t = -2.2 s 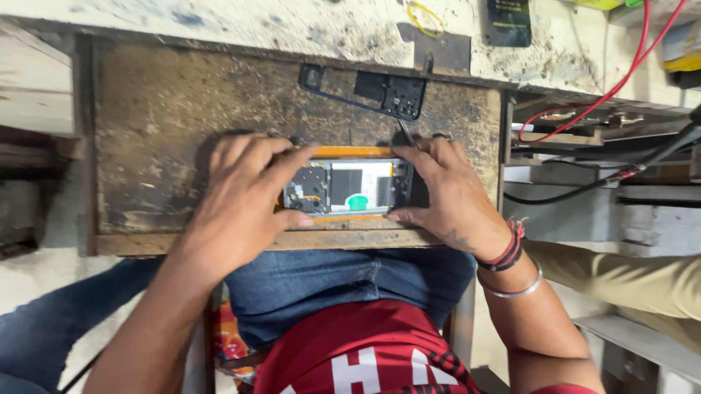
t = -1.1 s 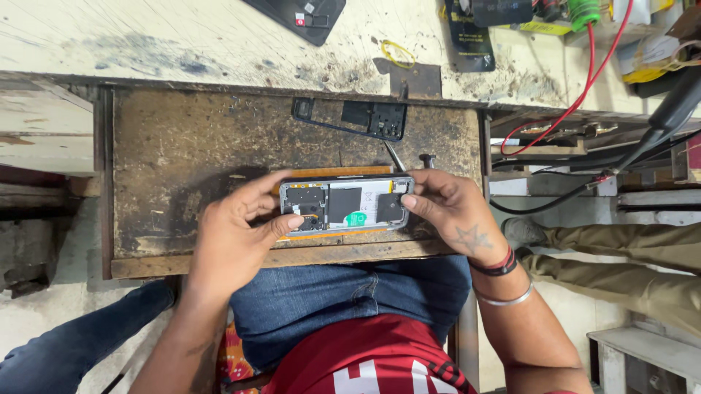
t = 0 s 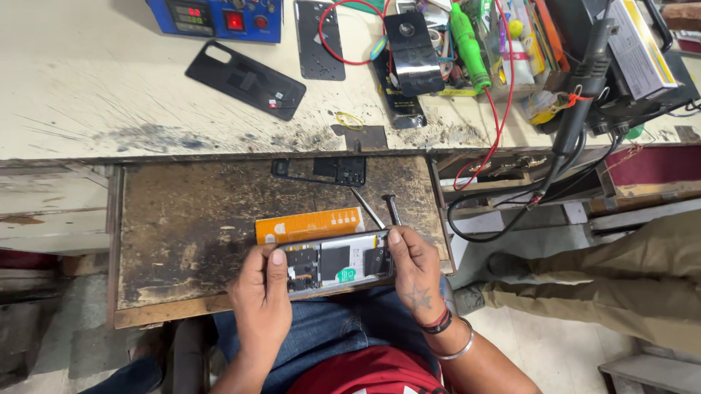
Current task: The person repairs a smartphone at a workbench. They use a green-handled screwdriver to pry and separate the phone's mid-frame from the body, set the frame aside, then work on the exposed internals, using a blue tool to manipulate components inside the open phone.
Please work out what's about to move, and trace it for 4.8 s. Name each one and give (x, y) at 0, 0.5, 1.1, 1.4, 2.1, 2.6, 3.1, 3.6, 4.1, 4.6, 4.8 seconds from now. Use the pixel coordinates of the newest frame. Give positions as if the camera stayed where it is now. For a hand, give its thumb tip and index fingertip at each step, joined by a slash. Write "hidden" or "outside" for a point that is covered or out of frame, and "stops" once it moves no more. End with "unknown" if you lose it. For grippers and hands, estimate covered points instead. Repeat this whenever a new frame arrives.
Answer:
opened smartphone with exposed battery: (332, 264) (340, 280) (355, 298) (361, 310) (360, 308) (371, 333) (370, 345) (369, 354) (360, 359) (368, 352) (369, 352)
left hand: (279, 251)/(284, 254) (285, 253)/(286, 269) (316, 265)/(315, 279) (338, 275)/(329, 282) (333, 287)/(331, 279) (350, 302)/(346, 297) (346, 312)/(347, 307) (347, 310)/(348, 313) (347, 344)/(346, 343) (354, 363)/(355, 355) (354, 365)/(354, 356)
right hand: (392, 234)/(383, 238) (387, 250)/(380, 256) (405, 265)/(392, 276) (374, 288)/(371, 285) (390, 281)/(382, 287) (401, 294)/(393, 301) (398, 306)/(396, 316) (401, 305)/(397, 321) (382, 342)/(368, 333) (388, 363)/(369, 345) (390, 364)/(371, 343)

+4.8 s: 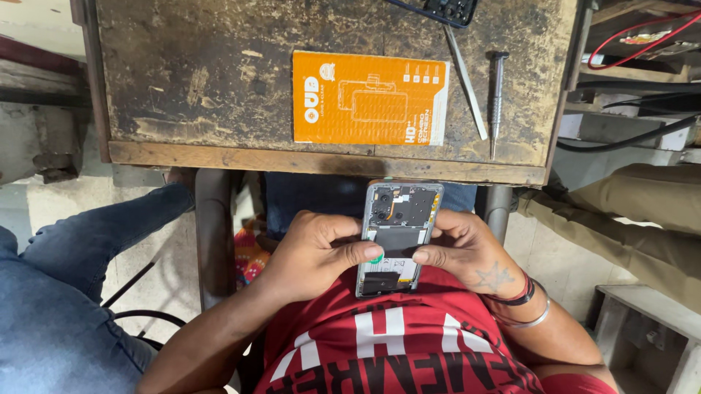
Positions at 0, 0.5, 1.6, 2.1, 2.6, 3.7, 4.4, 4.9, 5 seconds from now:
opened smartphone with exposed battery: (396, 240) (391, 199) (398, 137) (403, 140) (408, 144) (398, 223) (400, 238) (382, 227) (379, 223)
left hand: (378, 250)/(380, 240) (377, 211)/(384, 203) (395, 215)/(391, 191) (393, 221)/(391, 192) (395, 222)/(390, 200) (380, 187)/(387, 179) (381, 209)/(386, 197) (366, 227)/(366, 218) (363, 238)/(370, 220)
right hand: (415, 255)/(399, 229) (417, 238)/(402, 226) (414, 209)/(402, 193) (412, 211)/(401, 194) (413, 218)/(402, 194) (438, 196)/(422, 184) (437, 210)/(425, 199) (403, 230)/(390, 205) (398, 243)/(385, 209)

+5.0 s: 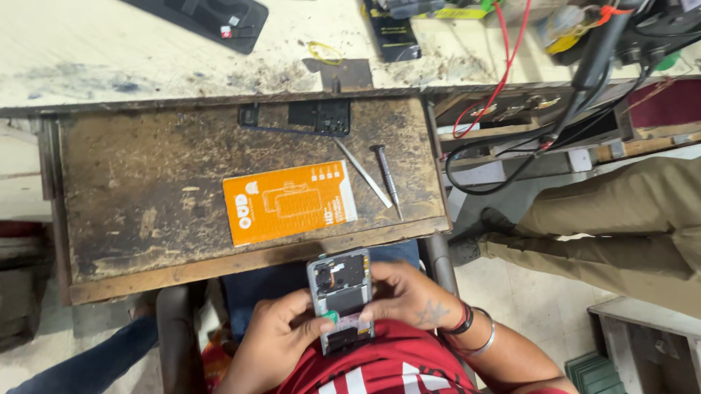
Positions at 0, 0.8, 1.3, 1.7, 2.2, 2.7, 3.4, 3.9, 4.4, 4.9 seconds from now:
opened smartphone with exposed battery: (342, 302) (292, 208) (321, 191) (315, 215) (309, 222) (306, 224) (347, 241) (356, 204) (357, 215) (368, 224)
left hand: (330, 321)/(333, 302) (300, 230)/(290, 212) (292, 211)/(295, 168) (293, 230)/(307, 205) (302, 240)/(311, 217) (312, 242)/(331, 221) (351, 233)/(359, 219) (297, 224)/(299, 183) (330, 243)/(331, 204) (345, 241)/(351, 218)
right hand: (362, 316)/(344, 287) (338, 249)/(316, 230) (372, 219)/(355, 192) (364, 235)/(362, 209) (366, 233)/(367, 212) (356, 232)/(358, 207) (369, 229)/(377, 212) (396, 205)/(404, 189) (372, 210)/(373, 194) (363, 225)/(366, 207)

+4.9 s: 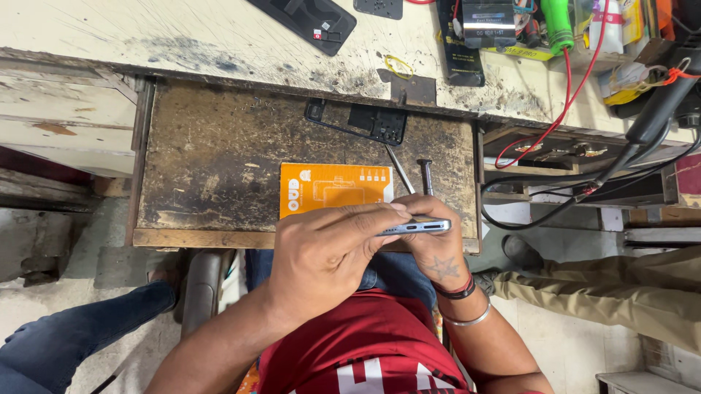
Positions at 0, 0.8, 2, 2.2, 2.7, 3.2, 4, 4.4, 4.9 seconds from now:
opened smartphone with exposed battery: (403, 227) (390, 222) (374, 223) (364, 221) (336, 192) (332, 201) (341, 198) (345, 200) (346, 200)
silver precision screwdriver: (427, 184) (427, 184) (427, 184) (427, 184) (427, 184) (427, 184) (476, 159) (461, 13) (443, 2)
left hand: (385, 234)/(397, 213) (375, 233)/(402, 222) (342, 234)/(362, 212) (343, 227)/(364, 202) (316, 210)/(327, 195) (312, 233)/(306, 170) (321, 234)/(315, 170) (324, 238)/(320, 174) (327, 239)/(322, 175)
right hand: (393, 228)/(399, 213) (415, 235)/(416, 222) (397, 238)/(415, 210) (391, 233)/(392, 220) (369, 212)/(375, 212) (415, 212)/(419, 195) (472, 160)/(487, 160) (464, 17)/(493, 5) (446, 3)/outside

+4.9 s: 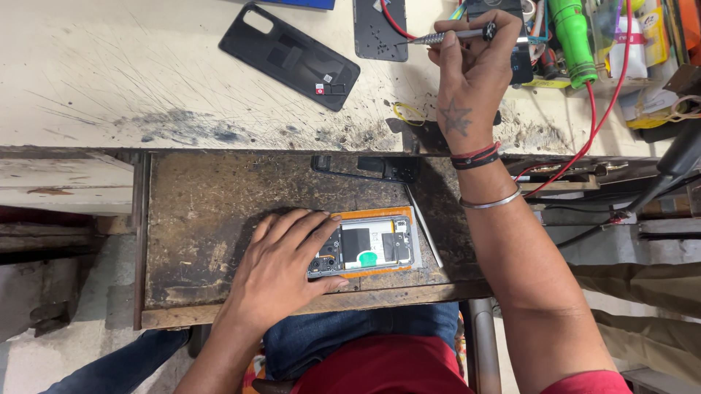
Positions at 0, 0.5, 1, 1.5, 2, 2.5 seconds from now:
silver precision screwdriver: (449, 36) (446, 35) (450, 38) (484, 165) (452, 227) (452, 227)
glossy black phone panel with foil: (498, 16) (498, 16) (498, 16) (498, 16) (498, 16) outside
right hand: (450, 33)/(474, 25) (447, 29)/(470, 22) (448, 33)/(474, 24) (469, 174)/(500, 143) (494, 111)/(516, 69) (631, 8)/outside

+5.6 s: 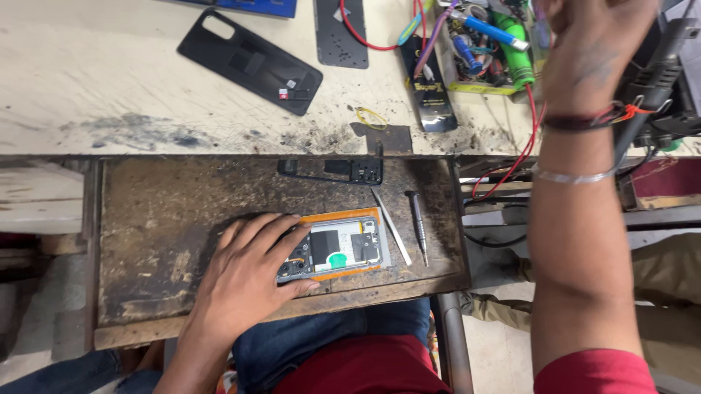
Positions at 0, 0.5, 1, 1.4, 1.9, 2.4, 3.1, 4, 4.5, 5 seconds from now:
blue precision screwdriver: hidden (410, 42) (423, 72) (387, 201) (377, 210) (375, 218) (345, 208) (331, 215) (326, 219) (331, 207)
left hand: (313, 288)/(302, 225) (314, 289)/(303, 222) (314, 287)/(302, 222) (332, 257)/(324, 222) (334, 248)/(326, 237) (337, 250)/(325, 232) (303, 243)/(296, 217) (306, 241)/(297, 219) stops
right hand: outside (395, 39)/(414, 31) (404, 71)/(430, 61) (375, 205)/(411, 166) (364, 216)/(395, 182) (363, 225)/(394, 196) (336, 210)/(352, 179) (329, 217)/(323, 190) (321, 223)/(316, 199) (317, 221)/(311, 190)

